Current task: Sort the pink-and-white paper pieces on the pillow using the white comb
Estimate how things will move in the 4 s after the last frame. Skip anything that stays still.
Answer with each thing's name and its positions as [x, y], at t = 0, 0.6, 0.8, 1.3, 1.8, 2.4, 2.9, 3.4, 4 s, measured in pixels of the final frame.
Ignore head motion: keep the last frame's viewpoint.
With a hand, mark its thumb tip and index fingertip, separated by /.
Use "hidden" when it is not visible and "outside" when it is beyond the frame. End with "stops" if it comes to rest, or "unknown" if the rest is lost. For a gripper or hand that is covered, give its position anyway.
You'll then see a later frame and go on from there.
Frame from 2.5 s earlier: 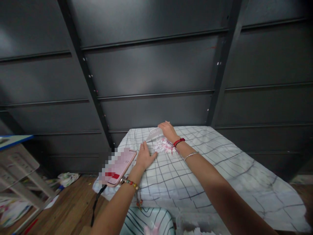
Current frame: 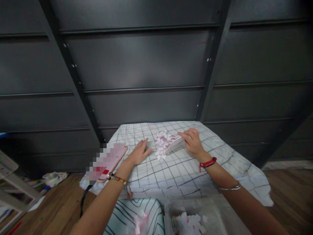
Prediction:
white plastic comb: [175, 144] [178, 148] [177, 147] [177, 150] [194, 166] [174, 148] [169, 148] [170, 151] [178, 152]
left hand: [152, 149]/[147, 139] [152, 149]/[149, 139] [153, 151]/[150, 140] [157, 157]/[155, 143] [159, 179]/[155, 156] [155, 165]/[154, 153] stops
right hand: [185, 138]/[176, 134] [187, 140]/[178, 137] [187, 139]/[178, 135] [189, 142]/[179, 140] [204, 155]/[193, 153] [183, 142]/[176, 141] [178, 144]/[172, 142] [178, 146]/[172, 145] [187, 146]/[181, 144]

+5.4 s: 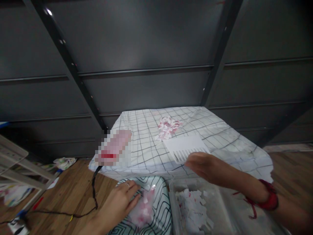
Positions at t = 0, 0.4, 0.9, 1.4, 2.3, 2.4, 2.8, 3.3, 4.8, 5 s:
mint tray with black line pattern: [146, 206] [145, 207] [147, 213] [145, 202] [145, 208] [145, 208] [145, 206] [145, 206] [144, 204] [144, 204]
clear plastic bin: [215, 209] [212, 207] [213, 202] [203, 183] [210, 196] [212, 198] [214, 197] [214, 202] [222, 209] [222, 209]
left hand: [138, 195]/[140, 193] [130, 187]/[135, 178] [131, 185]/[136, 182] [129, 179]/[134, 174] [127, 181]/[137, 175] [127, 182]/[138, 174] [131, 181]/[141, 175] [136, 179]/[139, 175] [165, 233]/[165, 192] outside/[166, 195]

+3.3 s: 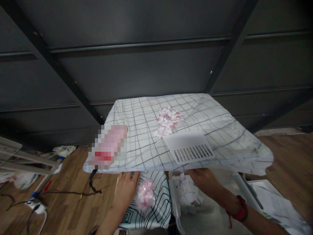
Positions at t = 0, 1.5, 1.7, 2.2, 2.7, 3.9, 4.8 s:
clear plastic bin: [212, 201] [219, 208] stops
left hand: [135, 176]/[138, 172] [164, 227]/[164, 190] [164, 232]/[165, 192] [151, 227]/[167, 205] [152, 233]/[169, 209] [136, 225]/[147, 220] [128, 221]/[138, 222]
right hand: [195, 171]/[186, 169] [181, 205]/[170, 187] [180, 206]/[169, 189] [180, 204]/[173, 180] [180, 204]/[171, 182] [177, 191]/[166, 174] [176, 191]/[167, 179]

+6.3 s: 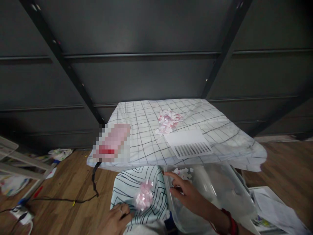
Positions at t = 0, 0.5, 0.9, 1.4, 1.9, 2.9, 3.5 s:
white plastic comb: [188, 144] [188, 144] [188, 144] [188, 144] [188, 144] [185, 140] [172, 122]
mint tray with black line pattern: [140, 195] [141, 195] [143, 193] [145, 198] [147, 197] [148, 181] [148, 181]
clear plastic bin: [209, 196] [207, 190] [205, 186] [215, 195] [203, 180] stops
left hand: [121, 219]/[133, 218] [124, 214]/[133, 216] [132, 214]/[137, 211] [134, 218]/[136, 224] [138, 227]/[141, 206] [146, 120]/[145, 121] [145, 121]/[145, 121]
right hand: [172, 191]/[163, 176] [171, 186]/[164, 172] [175, 194]/[170, 171] [186, 223]/[176, 186] [187, 198]/[178, 178] [200, 146]/[191, 143] [182, 120]/[175, 116]

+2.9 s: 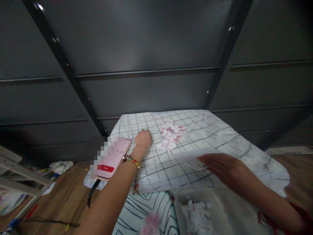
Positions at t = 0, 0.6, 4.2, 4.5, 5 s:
white plastic comb: [192, 157] [176, 136] [189, 143] [188, 146] [190, 151]
right hand: [209, 165]/[198, 161] [187, 136]/[179, 131] [202, 146]/[196, 139] [202, 145]/[196, 141] [207, 144]/[196, 146]

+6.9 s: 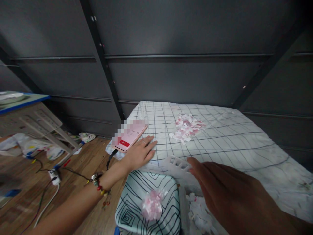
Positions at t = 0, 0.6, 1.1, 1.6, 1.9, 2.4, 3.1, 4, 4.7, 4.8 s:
white plastic comb: [180, 167] [205, 148] [206, 153] stops
mint tray with black line pattern: [149, 204] [151, 205] [151, 212] [149, 222] [148, 220] [150, 212] [148, 230] outside [142, 234] outside
clear plastic bin: [220, 214] [220, 214] outside outside outside outside outside outside outside outside
left hand: [154, 151]/[157, 143] [133, 189]/[138, 179] [139, 192]/[141, 177] [140, 194]/[150, 183] [142, 195]/[151, 182] [143, 192]/[150, 179] [143, 185]/[151, 181] [139, 192]/[150, 191] [137, 187]/[146, 185] [137, 189]/[145, 185]
right hand: [208, 180]/[184, 168] [208, 160]/[204, 159] [199, 193]/[185, 188] [187, 196]/[178, 191] [183, 193]/[176, 190] [183, 189]/[177, 189] [182, 191]/[179, 193] [190, 197]/[186, 201] [190, 192]/[184, 195] [188, 193]/[182, 194]

